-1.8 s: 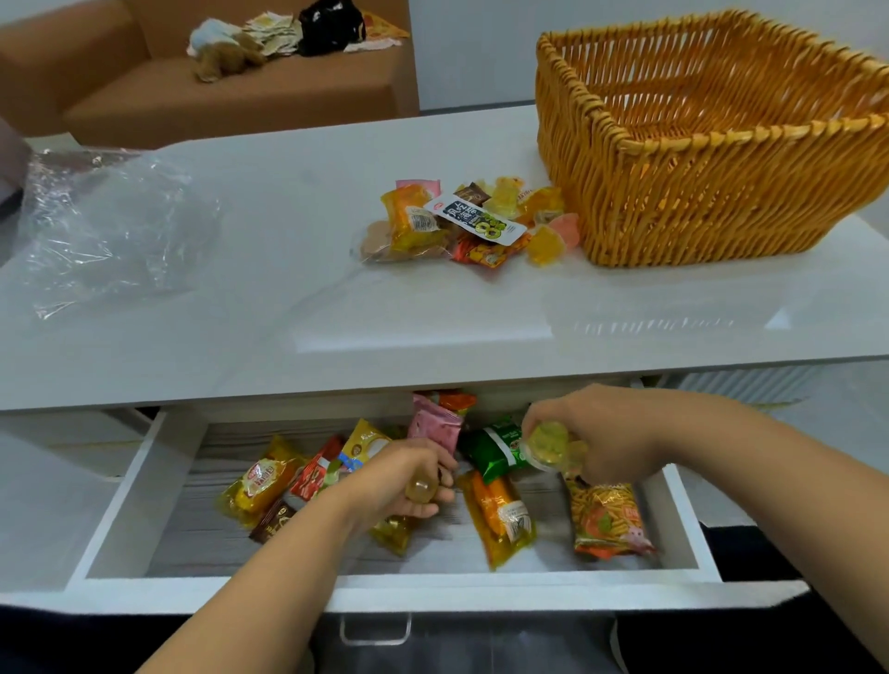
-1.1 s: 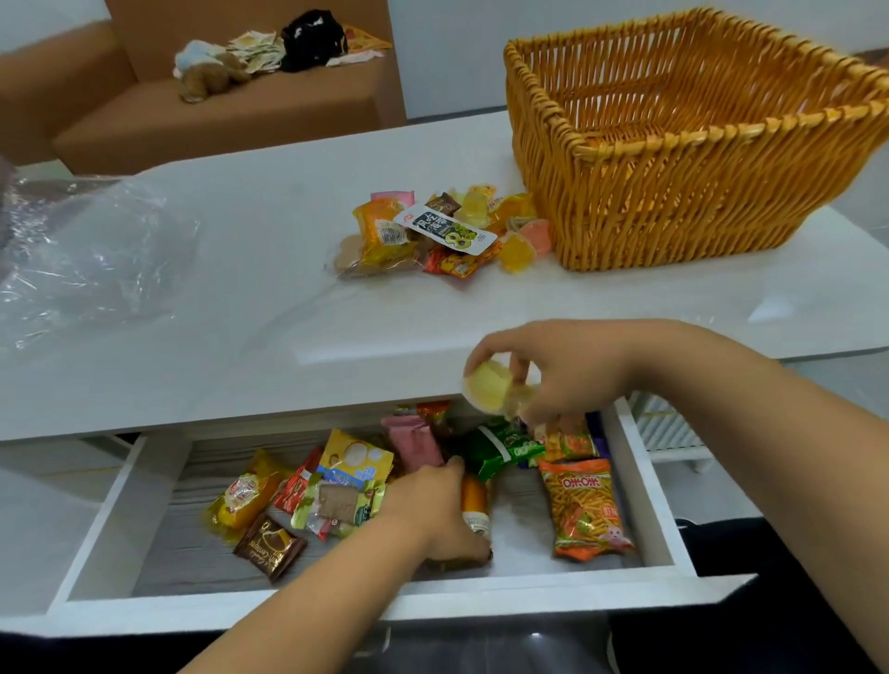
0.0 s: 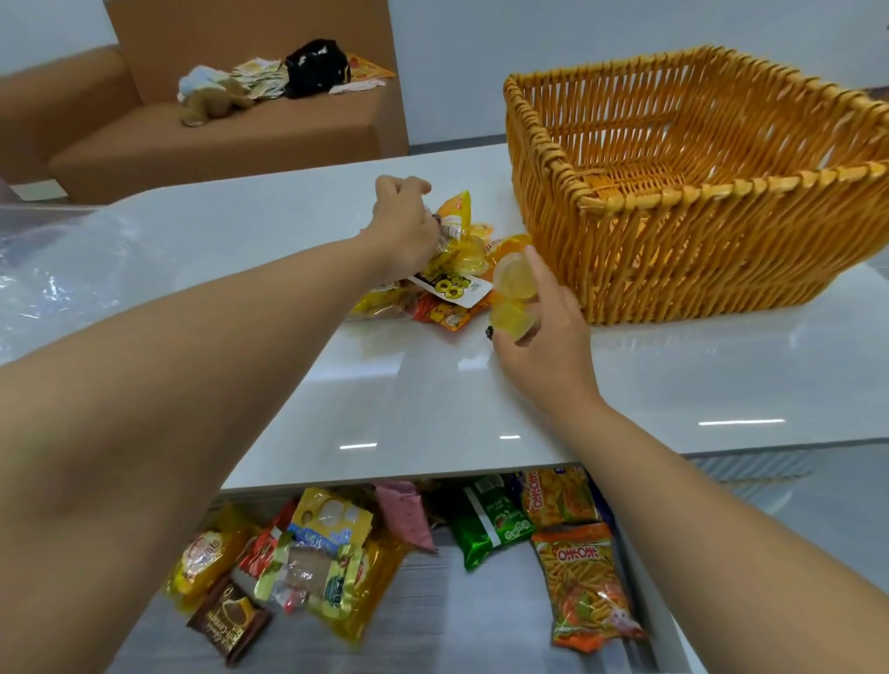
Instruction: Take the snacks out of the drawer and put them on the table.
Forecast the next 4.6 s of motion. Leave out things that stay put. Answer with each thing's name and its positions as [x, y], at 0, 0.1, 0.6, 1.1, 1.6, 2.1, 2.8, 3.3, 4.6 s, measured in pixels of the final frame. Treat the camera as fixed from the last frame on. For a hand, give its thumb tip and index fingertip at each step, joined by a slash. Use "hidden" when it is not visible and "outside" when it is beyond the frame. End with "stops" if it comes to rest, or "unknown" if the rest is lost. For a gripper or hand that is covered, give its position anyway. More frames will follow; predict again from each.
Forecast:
red snack packet: [264, 549] [264, 549] [264, 549] [264, 549] [264, 549] [264, 549] [299, 593] [288, 588] [130, 363]
yellow pouch with round label: [206, 556] [206, 556] [206, 556] [206, 556] [206, 543] [235, 522] [288, 542] [260, 540] [84, 334]
flat yellow-green snack packet: [317, 553] [317, 553] [317, 553] [317, 553] [317, 553] [307, 528] [312, 592] [320, 589] [297, 302]
amber snack pouch: [369, 584] [369, 584] [369, 584] [369, 584] [369, 584] [362, 599] [347, 651] [342, 652] [270, 317]
pair of yellow-green jelly cups: [514, 295] [506, 291] [489, 303] stops
left hand: [424, 216]/[420, 188] [424, 217]/[414, 176] [379, 276]/[383, 243] [201, 531]/[220, 482] [196, 573]/[193, 517] [225, 561]/[224, 550] [294, 590]/[264, 522] [276, 581]/[244, 533] [113, 355]/[56, 323]
right hand: [497, 327]/[528, 249] [494, 326]/[527, 244] [514, 324]/[513, 311] [419, 420]/[396, 398] [325, 573]/[316, 546] [305, 543]/[322, 508] [313, 633]/[325, 622] [316, 628]/[331, 618] [274, 313]/[319, 313]

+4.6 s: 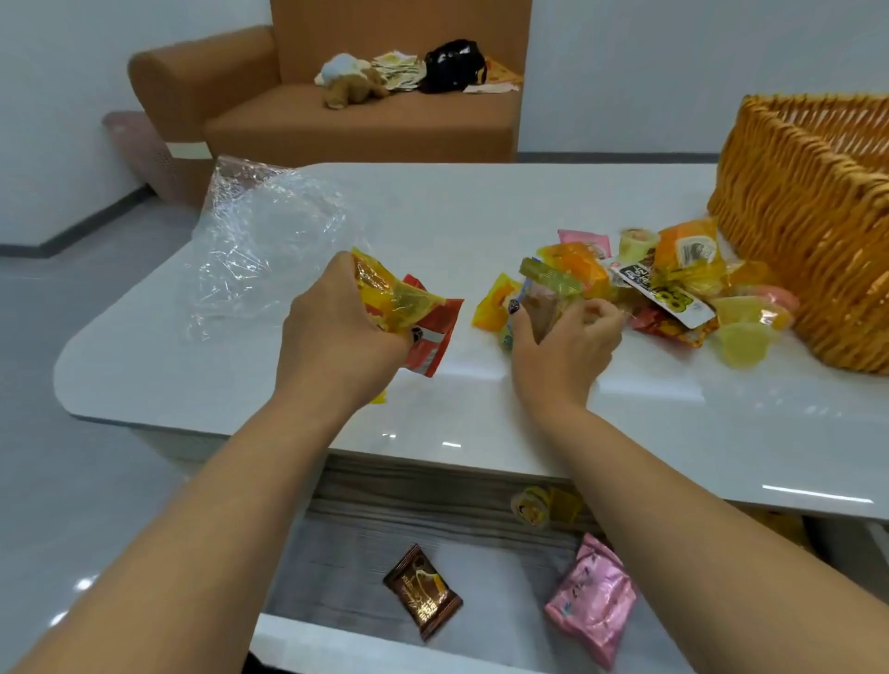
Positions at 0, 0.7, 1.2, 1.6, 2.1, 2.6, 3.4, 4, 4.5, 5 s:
green snack packet: [686, 541] [686, 541] [686, 541] [686, 541] [686, 541] [686, 541] [686, 541] [675, 532] [666, 523] [639, 520]
brown chocolate packet: [422, 591] [422, 591] [422, 591] [422, 591] [422, 591] [422, 591] [464, 591] hidden hidden [535, 548]
red snack packet: [431, 331] [432, 314] [455, 307] [498, 274] [510, 289] stops
yellow pouch with round label: [388, 296] [398, 281] [393, 290] [363, 279] [420, 313] [547, 251] stops
flat yellow-green snack packet: [539, 296] [493, 274] [462, 263] stops
amber snack pouch: [497, 306] [490, 326] stops
pair of orange and pale jelly cups: [542, 506] [542, 506] [542, 506] [542, 506] [542, 506] [542, 506] [542, 506] [571, 514] [542, 530] [546, 544]
orange-yellow jelly cup: hidden [618, 525] [618, 525] [618, 525] [618, 525] [618, 525] [618, 525] [607, 532] [585, 548] [588, 562]
left hand: [412, 320]/[375, 282] [416, 301]/[380, 263] [432, 300]/[391, 263] [412, 262]/[357, 263] [413, 283]/[396, 295] [472, 479]/[478, 466] [469, 607]/[460, 560] [578, 537]/[564, 477] [564, 553]/[533, 532] [566, 540]/[548, 554]
right hand: [523, 304]/[561, 311] [493, 290]/[514, 250] [486, 286]/[484, 266] [511, 278]/[517, 269] [411, 318]/[429, 290] [564, 239]/[601, 194] [656, 672]/[621, 592] [614, 548]/[624, 499] [593, 573]/[595, 507] [566, 578]/[533, 545]

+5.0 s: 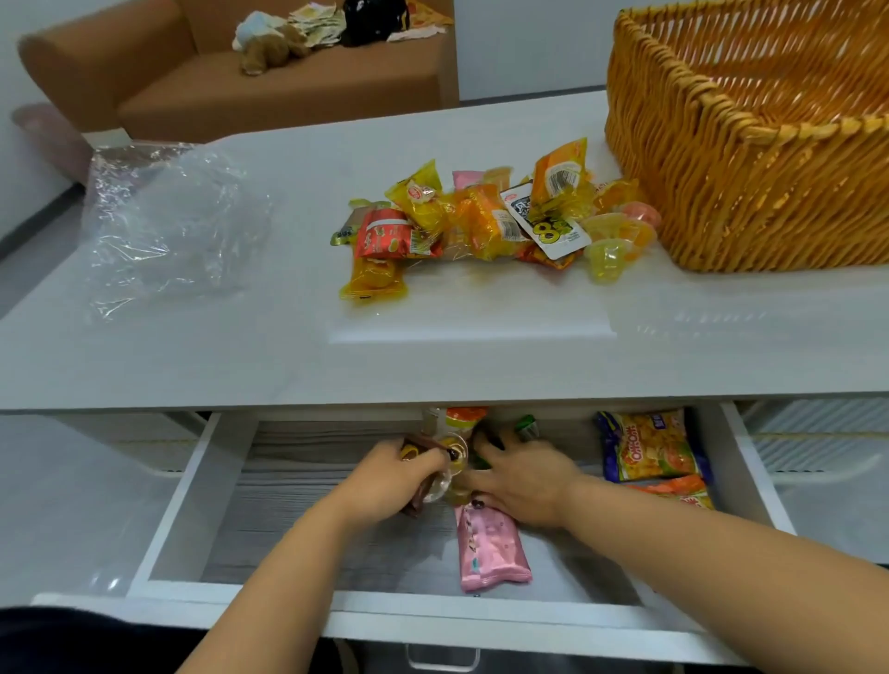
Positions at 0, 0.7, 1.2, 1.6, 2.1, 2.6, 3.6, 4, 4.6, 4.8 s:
green snack packet: [517, 431] [538, 531] [517, 486] [514, 215] [479, 186] [490, 164] stops
brown chocolate packet: [415, 466] [388, 459] [357, 387] [396, 113] [444, 184] [440, 175] [440, 175] [440, 175] [440, 175] hidden
orange OmOm snack bag: [681, 492] [681, 492] [681, 492] [681, 492] [681, 492] [681, 492] [681, 492] [681, 492] [683, 515] [667, 513]
red snack packet: [388, 235] [388, 235] [388, 235] [388, 235] [388, 235] [381, 233] [389, 215] stops
amber snack pouch: [375, 277] [375, 277] [375, 277] [375, 277] [375, 277] [368, 264] [356, 242] [384, 252] stops
pair of orange and pale jelly cups: [444, 466] [421, 447] [405, 364] [408, 84] [415, 118] [420, 146] hidden hidden hidden hidden
orange-yellow jelly cup: [493, 477] [496, 494] [491, 451] [525, 142] hidden hidden hidden hidden hidden hidden
left hand: [451, 457]/[442, 472] [418, 422]/[436, 450] [404, 334]/[427, 365] [394, 53]/[396, 93] [449, 164]/[410, 161] [422, 230]/[370, 200] [472, 252]/[407, 204] [490, 322]/[457, 242] [640, 477]/[648, 468] [552, 473]/[563, 470]
right hand: [466, 492]/[435, 468] [490, 509]/[485, 474] [485, 466]/[476, 407] [507, 147]/[533, 119] [482, 131]/[497, 124] [476, 247]/[513, 196] [512, 240]/[566, 188] [547, 311]/[564, 256] [696, 500]/[675, 459] [735, 536]/[665, 460]

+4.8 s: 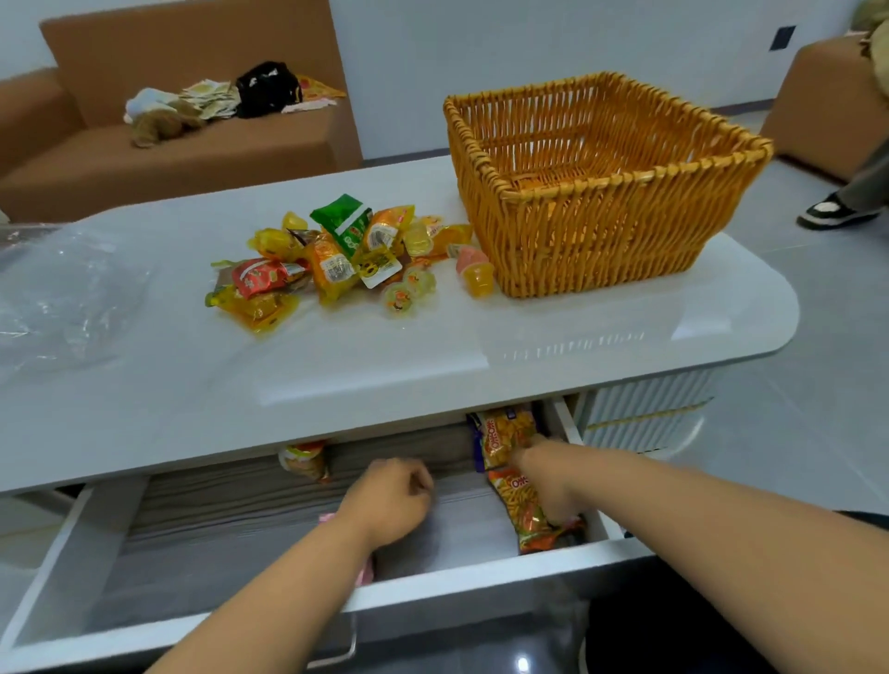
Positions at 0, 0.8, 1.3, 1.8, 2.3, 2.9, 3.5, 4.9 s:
pink snack packet: [358, 559] [350, 549] [360, 505] [382, 518] [373, 538] [338, 467] [292, 350] [267, 323]
orange OmOm snack bag: [532, 509] [497, 476] [490, 483] [436, 527] [432, 506] [445, 522] [451, 414] [370, 268]
blue-edged snack bag: [501, 435] [498, 427] [474, 453] [407, 493] [399, 507] [390, 524] [378, 464] [435, 265]
orange-topped snack bag with white stripe: [304, 460] [304, 460] [304, 460] [347, 460] [364, 473] [299, 392] [183, 295] [152, 288]
left hand: [423, 489]/[435, 485] [324, 532]/[325, 521] [334, 491]/[332, 486] [356, 503]/[352, 495] [361, 513]/[357, 508] [316, 439]/[302, 438] [243, 330]/[221, 328] [209, 311]/[192, 309]
right hand: [570, 514]/[521, 461] [491, 501]/[488, 451] [478, 510]/[481, 468] [416, 557]/[419, 507] [404, 540]/[405, 507] [420, 549]/[419, 521] [394, 458]/[389, 414] [304, 282]/[352, 229]

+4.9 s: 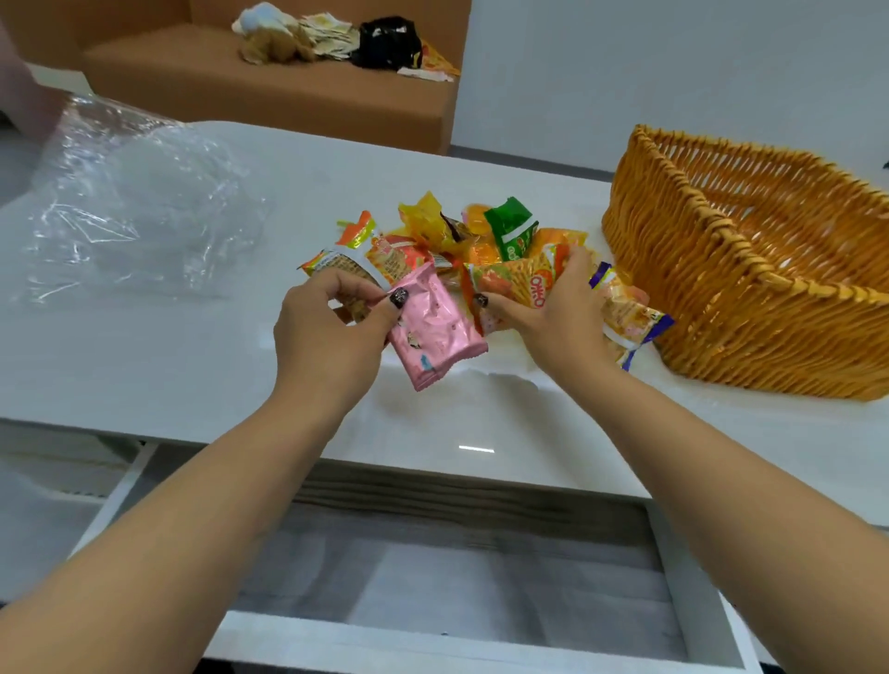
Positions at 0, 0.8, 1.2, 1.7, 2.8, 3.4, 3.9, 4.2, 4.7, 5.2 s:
white table drawer: [410, 570] [410, 570] [410, 570] [410, 570] [410, 570] [427, 523] [426, 496] [435, 501] [455, 532] [455, 532]
pink snack packet: [432, 325] [442, 315] [484, 292] [472, 287] [450, 294] stops
orange OmOm snack bag: [517, 285] [512, 329] stops
orange-topped snack bag with white stripe: [358, 261] [391, 238] [444, 217] [387, 229] [391, 243] [405, 247] stops
left hand: [392, 299]/[384, 296] [417, 287]/[409, 278] [471, 261]/[465, 253] [416, 272]/[403, 269] [323, 319]/[299, 279] [431, 583]/[470, 436] [402, 513]/[434, 444] [402, 483]/[426, 429] [451, 489]/[447, 414] [542, 348]/[514, 267]
right hand: [484, 291]/[548, 248] [514, 387]/[526, 344] [514, 371]/[535, 325] [511, 291]/[507, 264] [387, 223]/[406, 206] [520, 582]/[525, 439] [519, 510]/[540, 453] [556, 506]/[544, 446] [526, 504]/[531, 441] [602, 340]/[597, 283]

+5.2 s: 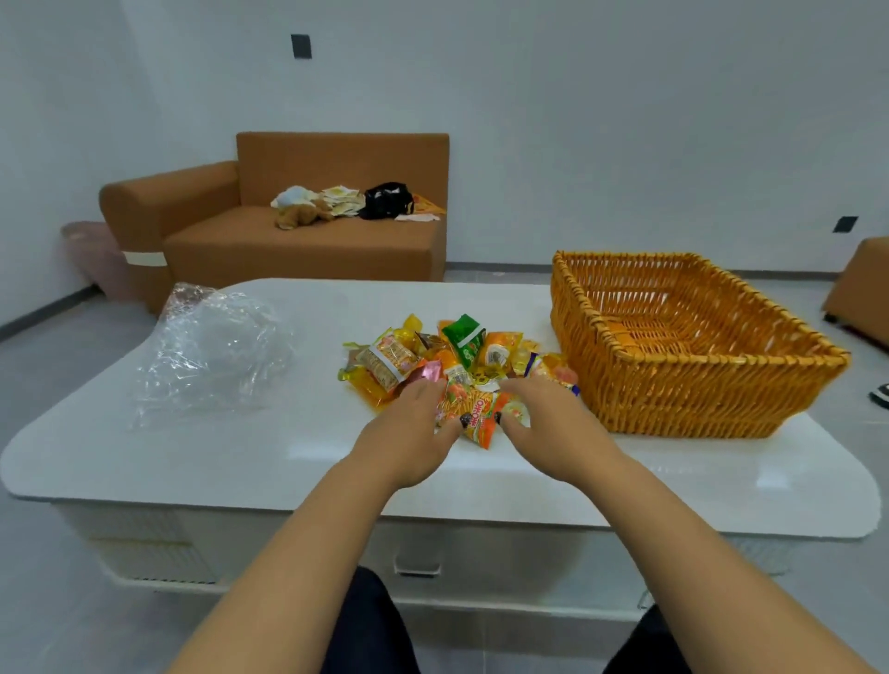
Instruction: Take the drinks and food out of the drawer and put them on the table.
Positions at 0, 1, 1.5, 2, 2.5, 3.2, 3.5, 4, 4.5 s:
left hand: [463, 416]/[446, 367] [462, 257]/[448, 244] [530, 40]/[500, 53] outside/[521, 2] outside [731, 23]/[682, 30] [748, 60]/[700, 70] [665, 97]/[633, 111] [577, 138]/[551, 145]
right hand: [498, 407]/[497, 371] [483, 298]/[493, 308] [581, 59]/[584, 78] outside outside [765, 25]/[725, 46] [774, 51]/[736, 64] [699, 97]/[670, 107] [610, 114]/[591, 124]

